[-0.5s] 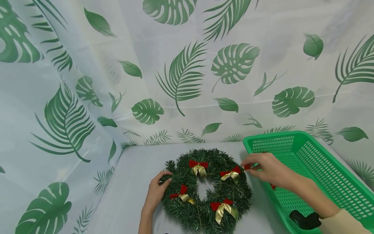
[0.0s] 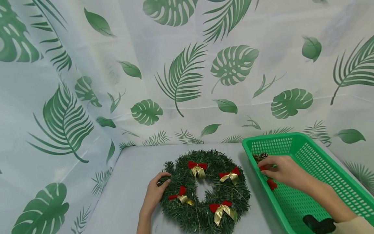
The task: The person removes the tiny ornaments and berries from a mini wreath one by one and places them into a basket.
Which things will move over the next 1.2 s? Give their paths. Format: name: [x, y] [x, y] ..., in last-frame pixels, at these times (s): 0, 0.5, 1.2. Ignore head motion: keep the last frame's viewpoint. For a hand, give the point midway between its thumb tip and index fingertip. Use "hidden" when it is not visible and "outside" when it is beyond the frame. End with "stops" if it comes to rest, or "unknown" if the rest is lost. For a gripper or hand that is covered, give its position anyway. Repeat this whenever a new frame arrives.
small red ornament: [263, 168] [272, 173] hidden
right hand: [265, 171] [274, 175] [273, 182]

